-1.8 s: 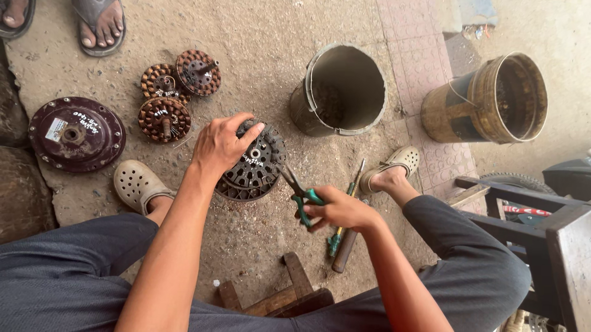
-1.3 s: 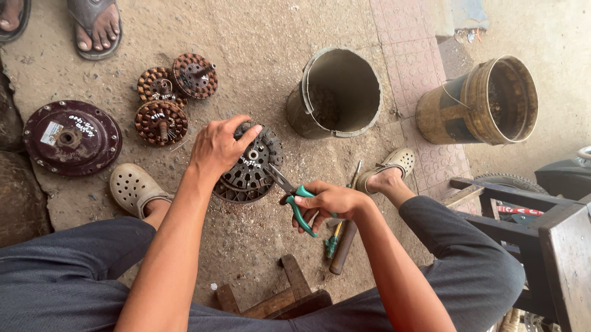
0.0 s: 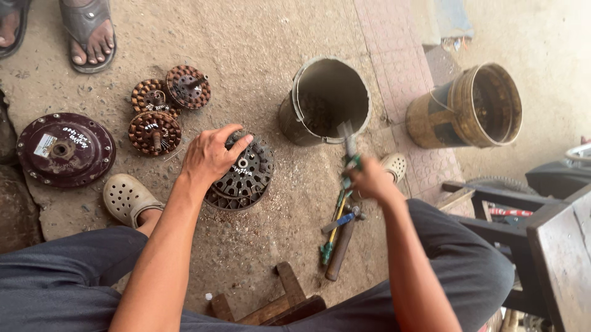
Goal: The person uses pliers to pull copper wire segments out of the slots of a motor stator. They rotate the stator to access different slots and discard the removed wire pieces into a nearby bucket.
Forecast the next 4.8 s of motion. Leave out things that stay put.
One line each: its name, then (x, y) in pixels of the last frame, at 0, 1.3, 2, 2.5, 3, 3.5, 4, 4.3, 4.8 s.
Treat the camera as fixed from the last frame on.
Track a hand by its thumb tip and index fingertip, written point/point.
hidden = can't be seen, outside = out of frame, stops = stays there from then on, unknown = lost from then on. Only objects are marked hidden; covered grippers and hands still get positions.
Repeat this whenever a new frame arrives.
green-handled long-nose pliers: (351, 157) (282, 177) (280, 209) (356, 145) (316, 193) (290, 166) (285, 174) (288, 184) (282, 189)
left hand: (250, 137)/(241, 128) (244, 138)/(240, 129) (244, 138)/(240, 132) (243, 138)/(240, 132) (226, 129)/(210, 125) (224, 135)/(212, 134) (233, 136)/(223, 133) stops
right hand: (347, 171)/(347, 171) (303, 183)/(300, 176) (273, 210)/(274, 204) (356, 159)/(360, 158) (314, 204)/(309, 200) (310, 174)/(305, 170) (299, 173)/(293, 163) (285, 189)/(291, 199) (284, 201)/(285, 192)

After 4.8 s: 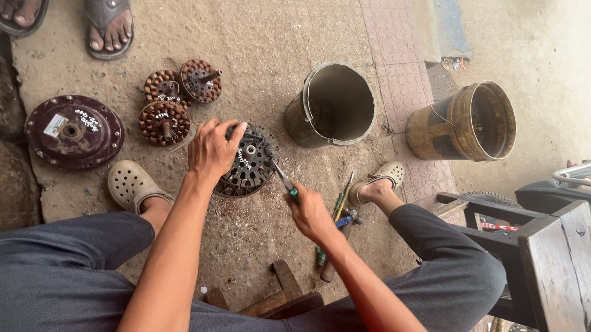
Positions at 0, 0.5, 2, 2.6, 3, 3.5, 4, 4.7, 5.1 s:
green-handled long-nose pliers: (288, 185) (289, 193) (306, 197) (300, 186) (297, 181) (290, 198) (298, 184) (297, 189) (302, 193)
dark slotted motor stator: (246, 159) (244, 158) (255, 170) (252, 165) (254, 161) (253, 162) (252, 162) stops
left hand: (244, 127)/(233, 125) (243, 126)/(233, 123) (261, 132)/(255, 130) (242, 130)/(236, 131) (241, 125)/(236, 126) stops
right hand: (290, 196)/(290, 188) (278, 193)/(277, 210) (315, 207)/(306, 190) (318, 191)/(319, 191) (321, 190)/(320, 192) (290, 202)/(285, 214) (308, 187)/(304, 172) (314, 211)/(289, 201) (306, 217)/(303, 198)

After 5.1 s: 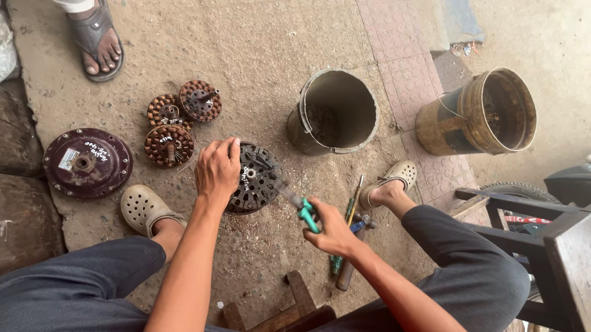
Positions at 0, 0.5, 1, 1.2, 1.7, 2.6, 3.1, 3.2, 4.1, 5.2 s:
green-handled long-nose pliers: (301, 206) (357, 144) (310, 208) (305, 223) (298, 210) (288, 207) (373, 168) (365, 156) (284, 200) (284, 207)
dark slotted motor stator: (247, 177) (247, 179) (245, 184) (243, 187) (244, 185) (247, 181) (246, 181) (246, 192) (251, 184) (245, 187)
left hand: (236, 142)/(232, 141) (234, 142)/(230, 140) (244, 149)/(241, 154) (249, 153)/(248, 151) (236, 140)/(225, 137) (241, 147)/(228, 141) (250, 146)/(243, 140) (262, 161)/(255, 151) (244, 152)/(229, 145) (251, 154)/(231, 146)
right hand: (306, 229)/(302, 210) (354, 167)/(358, 157) (317, 229)/(316, 226) (311, 236)/(303, 216) (309, 223)/(313, 221) (285, 214)/(286, 221) (361, 179)/(356, 177) (362, 172)/(364, 162) (305, 201)/(315, 203) (304, 212)/(302, 198)

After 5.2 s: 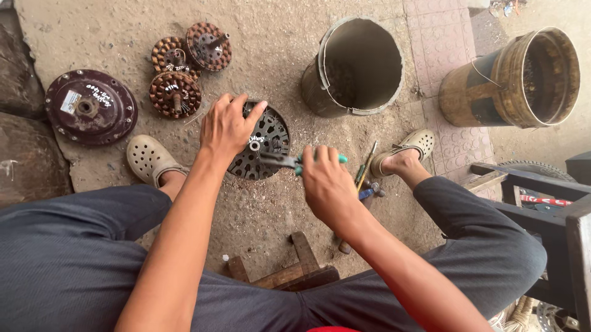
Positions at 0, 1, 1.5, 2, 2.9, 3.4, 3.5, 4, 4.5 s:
green-handled long-nose pliers: (295, 163) (312, 216) (334, 191) (295, 168) (317, 232) (313, 194) (308, 191) (296, 178) (301, 181)
left hand: (264, 106)/(243, 98) (282, 112)/(267, 102) (278, 108)/(261, 96) stops
right hand: (316, 169)/(315, 156) (322, 218)/(326, 217) (349, 198)/(341, 182) (314, 180)/(320, 184) (321, 234)/(324, 229) (314, 211)/(313, 203) (312, 206)/(313, 196) (322, 195)/(311, 171) (325, 204)/(313, 172)

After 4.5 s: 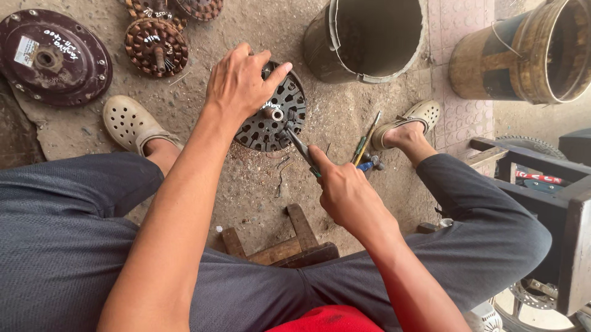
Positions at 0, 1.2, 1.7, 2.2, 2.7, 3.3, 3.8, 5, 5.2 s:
green-handled long-nose pliers: (307, 157) (299, 157) (299, 150) (301, 169) (284, 176) (399, 94) (338, 157) (304, 147) (305, 163)
right hand: (332, 184)/(320, 148) (321, 180)/(316, 168) (307, 170)/(314, 166) (319, 185)/(286, 181) (293, 177)/(301, 177) (385, 115)/(391, 92) (341, 176)/(330, 160) (303, 157)/(307, 148) (297, 164)/(294, 173)

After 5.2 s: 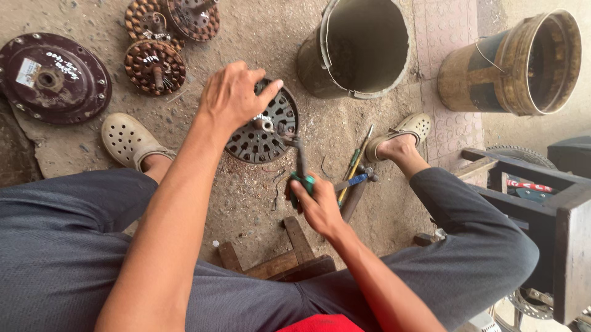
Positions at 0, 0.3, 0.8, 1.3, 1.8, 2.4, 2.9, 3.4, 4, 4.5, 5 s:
green-handled long-nose pliers: (301, 175) (389, 129) (344, 156) (311, 159) (305, 156) (294, 151) (334, 154) (337, 162) (300, 184) (331, 136) (423, 166)
dark slotted motor stator: (260, 124) (263, 124) (260, 129) (261, 127) (261, 130) (261, 130) (261, 132) (259, 134) (266, 135) (266, 124) (271, 126)
left hand: (277, 86)/(260, 75) (280, 87)/(262, 75) (280, 102)/(262, 88) (285, 103)/(270, 83) (286, 103)/(268, 86) (286, 101)/(269, 84) (284, 103)/(267, 86) (282, 106)/(266, 85) (285, 114)/(272, 84) (283, 103)/(270, 76) (294, 64)/(283, 71)
right hand: (293, 176)/(290, 185) (375, 133)/(362, 133) (346, 166)/(343, 165) (323, 173)/(331, 175) (326, 166)/(326, 165) (315, 163)/(316, 166) (329, 155)/(325, 156) (327, 170)/(329, 162) (286, 190)/(302, 189) (314, 132)/(322, 133) (408, 161)/(407, 152)

